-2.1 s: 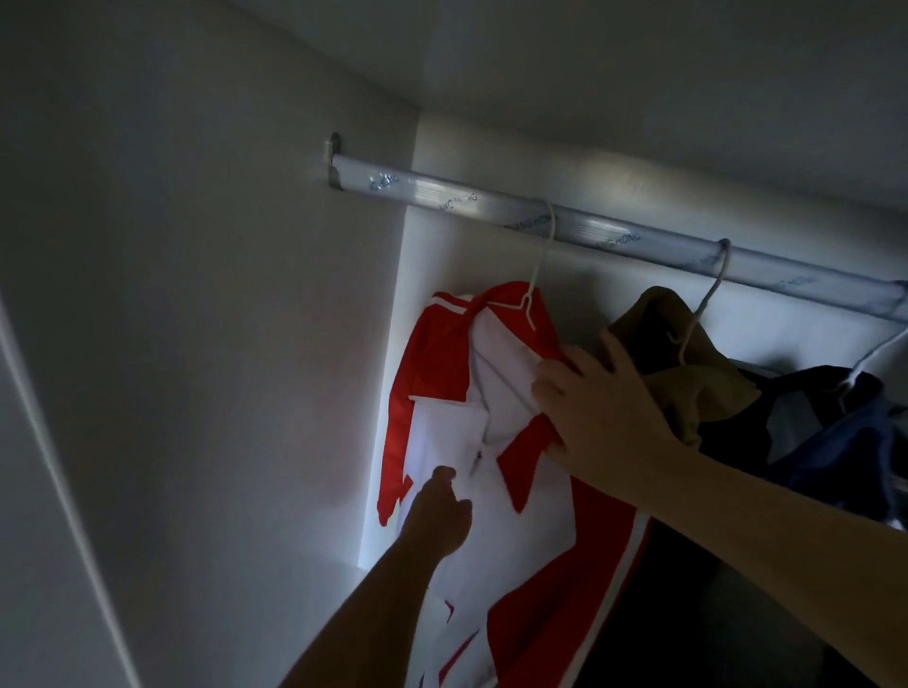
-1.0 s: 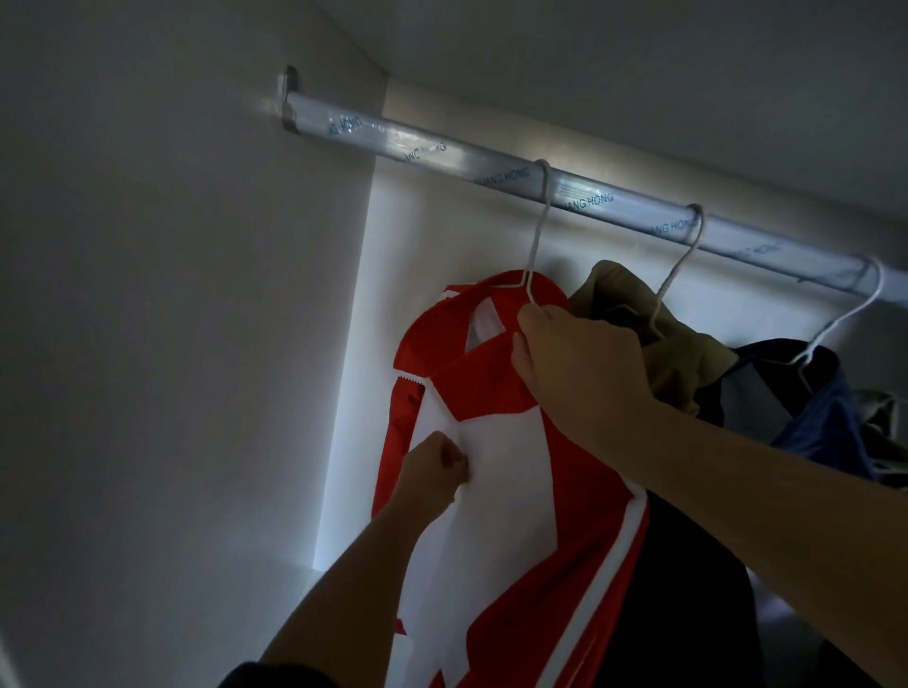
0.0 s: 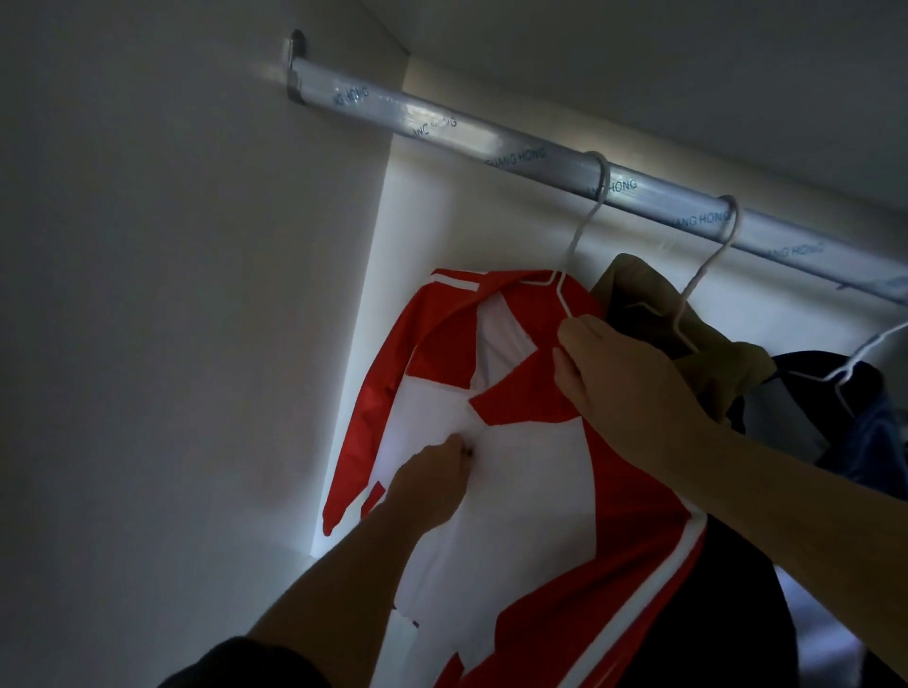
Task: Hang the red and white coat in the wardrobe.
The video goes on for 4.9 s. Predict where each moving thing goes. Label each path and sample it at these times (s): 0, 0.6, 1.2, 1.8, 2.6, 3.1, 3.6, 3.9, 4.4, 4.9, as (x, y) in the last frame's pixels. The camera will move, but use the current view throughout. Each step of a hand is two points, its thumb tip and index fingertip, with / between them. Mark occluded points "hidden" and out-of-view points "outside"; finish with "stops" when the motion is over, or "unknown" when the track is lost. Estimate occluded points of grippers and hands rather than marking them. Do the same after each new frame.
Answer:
red and white coat: (518, 496) (475, 495) (457, 499) (487, 484) (490, 446) (462, 463) (433, 501) (470, 527) (452, 546) hidden
khaki and black jacket: (717, 539) (717, 539) (717, 539) (717, 539) (717, 539) (717, 539) (661, 524) (636, 633) (604, 656) outside
left hand: (466, 444)/(464, 450) (379, 488)/(386, 506) (362, 514)/(367, 533) (405, 503)/(394, 508) (546, 321)/(546, 302) (570, 267)/(545, 295) (500, 339)/(477, 262) (511, 443)/(478, 470) (462, 461)/(460, 482) (451, 687)/(403, 618)
right hand: (550, 353)/(560, 365) (459, 530)/(439, 490) (371, 487)/(373, 493) (425, 399)/(418, 412) (586, 378)/(570, 383) (499, 475)/(520, 453) (537, 498)/(547, 412) (700, 499)/(706, 493) (678, 487)/(658, 489) outside/(711, 619)

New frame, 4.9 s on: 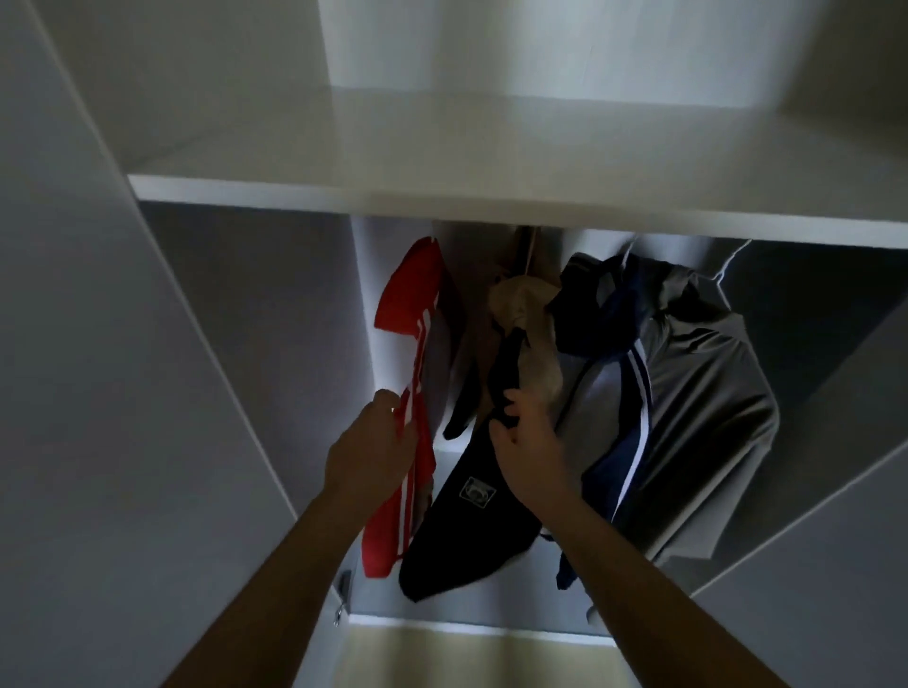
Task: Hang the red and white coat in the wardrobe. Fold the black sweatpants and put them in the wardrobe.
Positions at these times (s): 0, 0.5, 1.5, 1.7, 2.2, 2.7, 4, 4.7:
red and white coat: (409, 404) (455, 515) hidden hidden hidden hidden hidden hidden
khaki and black jacket: (490, 440) (562, 611) hidden hidden hidden hidden hidden hidden
left hand: (414, 416)/(403, 408) outside unknown
right hand: (493, 420)/(503, 392) outside unknown

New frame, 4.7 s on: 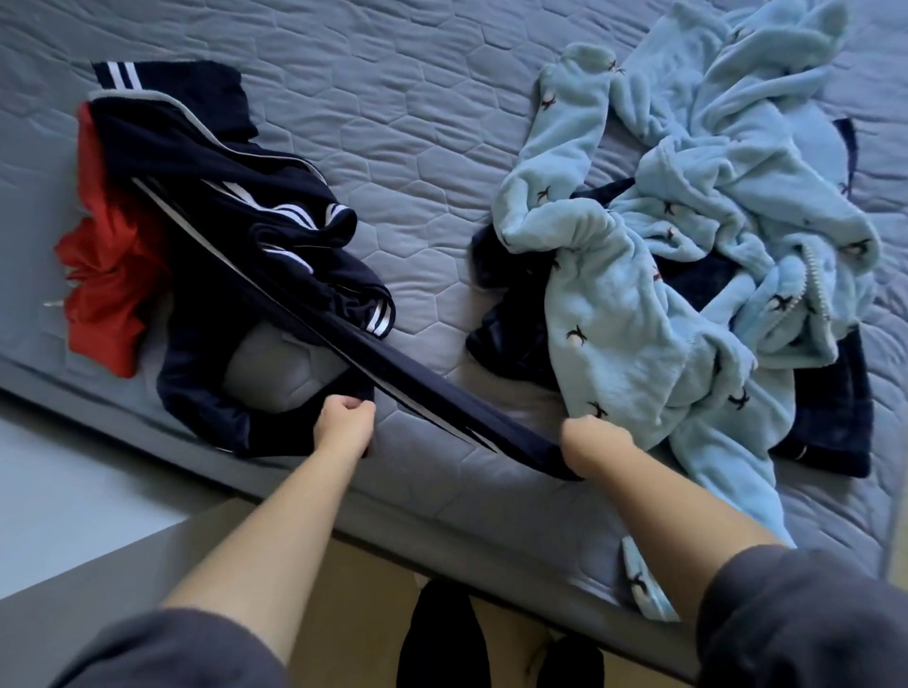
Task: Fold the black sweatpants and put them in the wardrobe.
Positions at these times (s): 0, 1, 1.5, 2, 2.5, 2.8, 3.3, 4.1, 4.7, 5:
black sweatpants with white stripes: (305, 333) (297, 335) (320, 348) (417, 411) outside hidden hidden hidden hidden hidden
left hand: (365, 405)/(362, 407) (422, 439)/(417, 437) (247, 321)/(183, 294) (430, 417)/(434, 389) unknown
right hand: (580, 451)/(573, 448) (411, 360)/(425, 356) (433, 374)/(419, 377) (590, 479)/(579, 476) outside unknown

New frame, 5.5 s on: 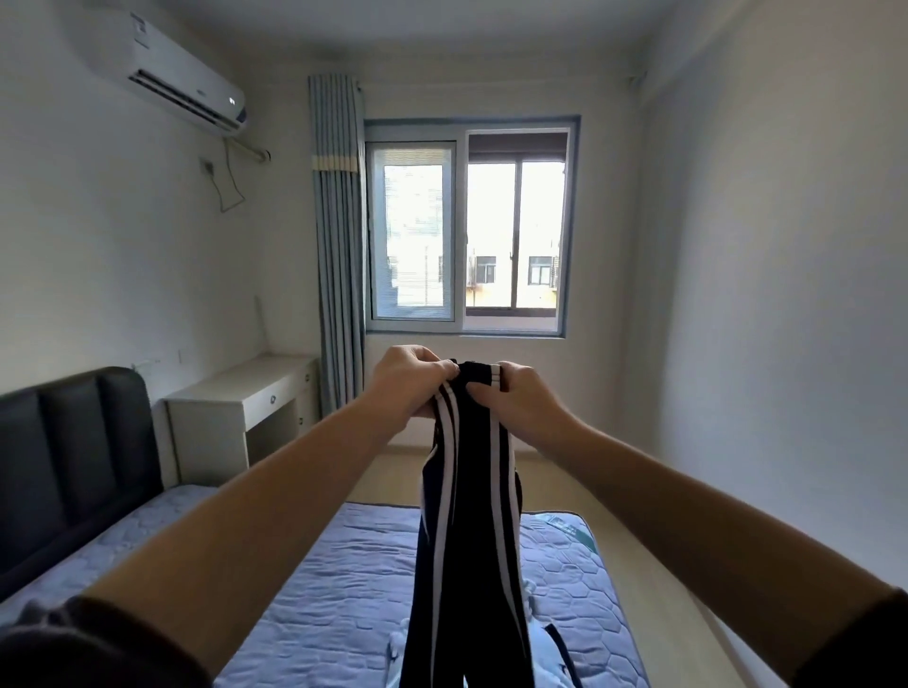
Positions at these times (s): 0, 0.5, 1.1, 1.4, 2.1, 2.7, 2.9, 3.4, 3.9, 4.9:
black sweatpants with white stripes: (471, 532) (464, 536) (449, 586) (458, 583) (475, 557) (500, 538) (508, 540) (513, 540) (498, 542) (476, 495)
left hand: (454, 367)/(448, 373) (463, 372)/(461, 390) (468, 412)/(471, 420) (458, 444)/(453, 401) (429, 443)/(413, 439) (447, 435)/(440, 389) (458, 443)/(459, 408) (464, 430)/(437, 434) (453, 442)/(457, 404) (442, 386)/(443, 391)
right hand: (467, 383)/(472, 388) (481, 391)/(478, 401) (469, 471)/(470, 443) (501, 475)/(490, 454) (532, 455)/(507, 433) (548, 416)/(546, 402) (551, 414)/(546, 401) (574, 427)/(571, 415) (567, 446)/(564, 440) (519, 314)/(511, 325)

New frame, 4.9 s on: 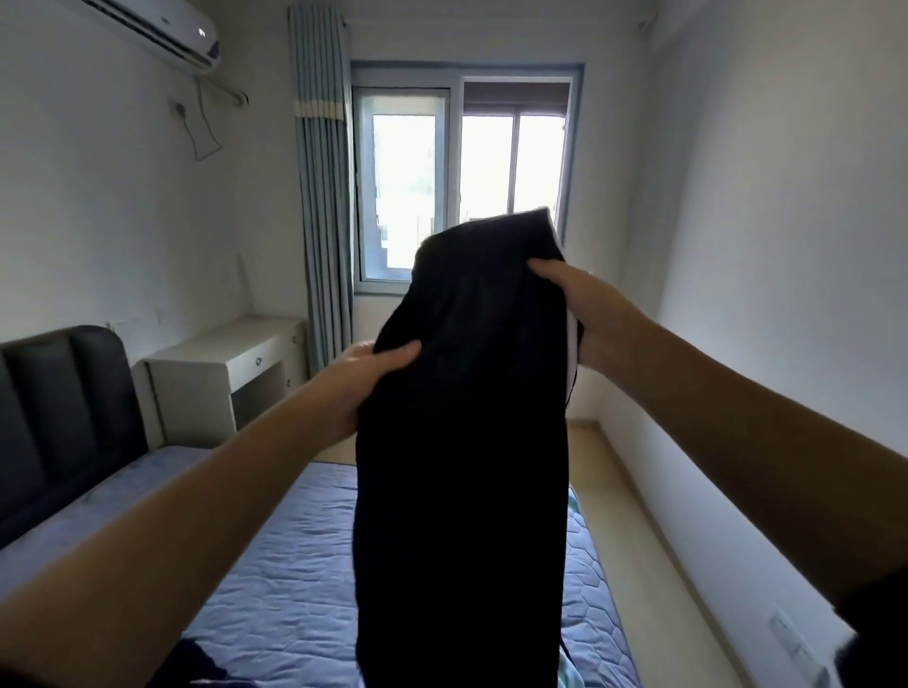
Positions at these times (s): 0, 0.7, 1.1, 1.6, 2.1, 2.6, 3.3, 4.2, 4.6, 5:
black sweatpants with white stripes: (465, 468) (457, 593) (483, 676) outside (465, 662) (501, 454) outside outside outside outside
left hand: (429, 350)/(431, 356) (431, 501)/(435, 501) (431, 588)/(444, 581) (421, 618)/(425, 634) (424, 548)/(420, 531) (461, 373)/(455, 365) outside outside outside outside
right hand: (517, 271)/(508, 284) (534, 408)/(509, 423) (541, 528)/(521, 538) (551, 625)/(533, 628) (532, 550)/(530, 525) (568, 379)/(564, 360) outside outside outside outside

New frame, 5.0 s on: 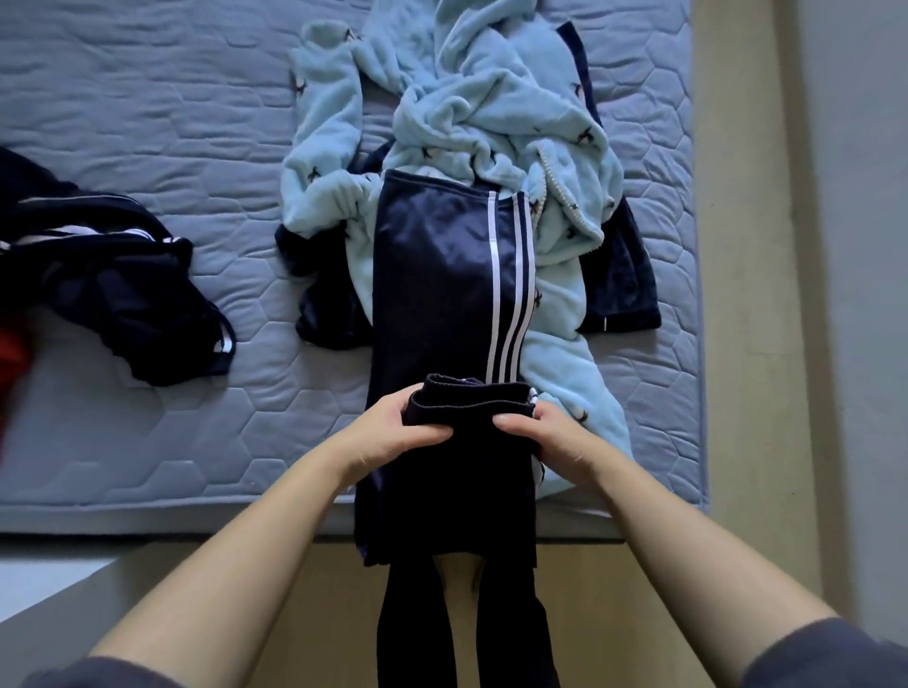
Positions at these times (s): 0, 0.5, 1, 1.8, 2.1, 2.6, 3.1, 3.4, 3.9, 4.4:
black sweatpants with white stripes: (448, 390) (444, 384) (452, 392) (454, 383) (459, 387) (459, 392) (448, 345) (447, 339) (450, 337) (453, 319)
left hand: (454, 432)/(467, 397) (442, 439)/(467, 393) (438, 395)/(430, 328) (409, 365)/(436, 313) (417, 354)/(432, 306) (414, 356)/(428, 331) (409, 211)/(415, 198) (411, 177)/(378, 153) (413, 329)/(386, 319) (405, 316)/(407, 315)
right hand: (490, 419)/(473, 410) (486, 417)/(446, 409) (501, 395)/(489, 376) (517, 351)/(519, 338) (539, 342)/(534, 339) (541, 357)/(542, 346) (521, 217)/(528, 208) (491, 198)/(519, 183) (491, 344)/(494, 334) (518, 316)/(506, 315)

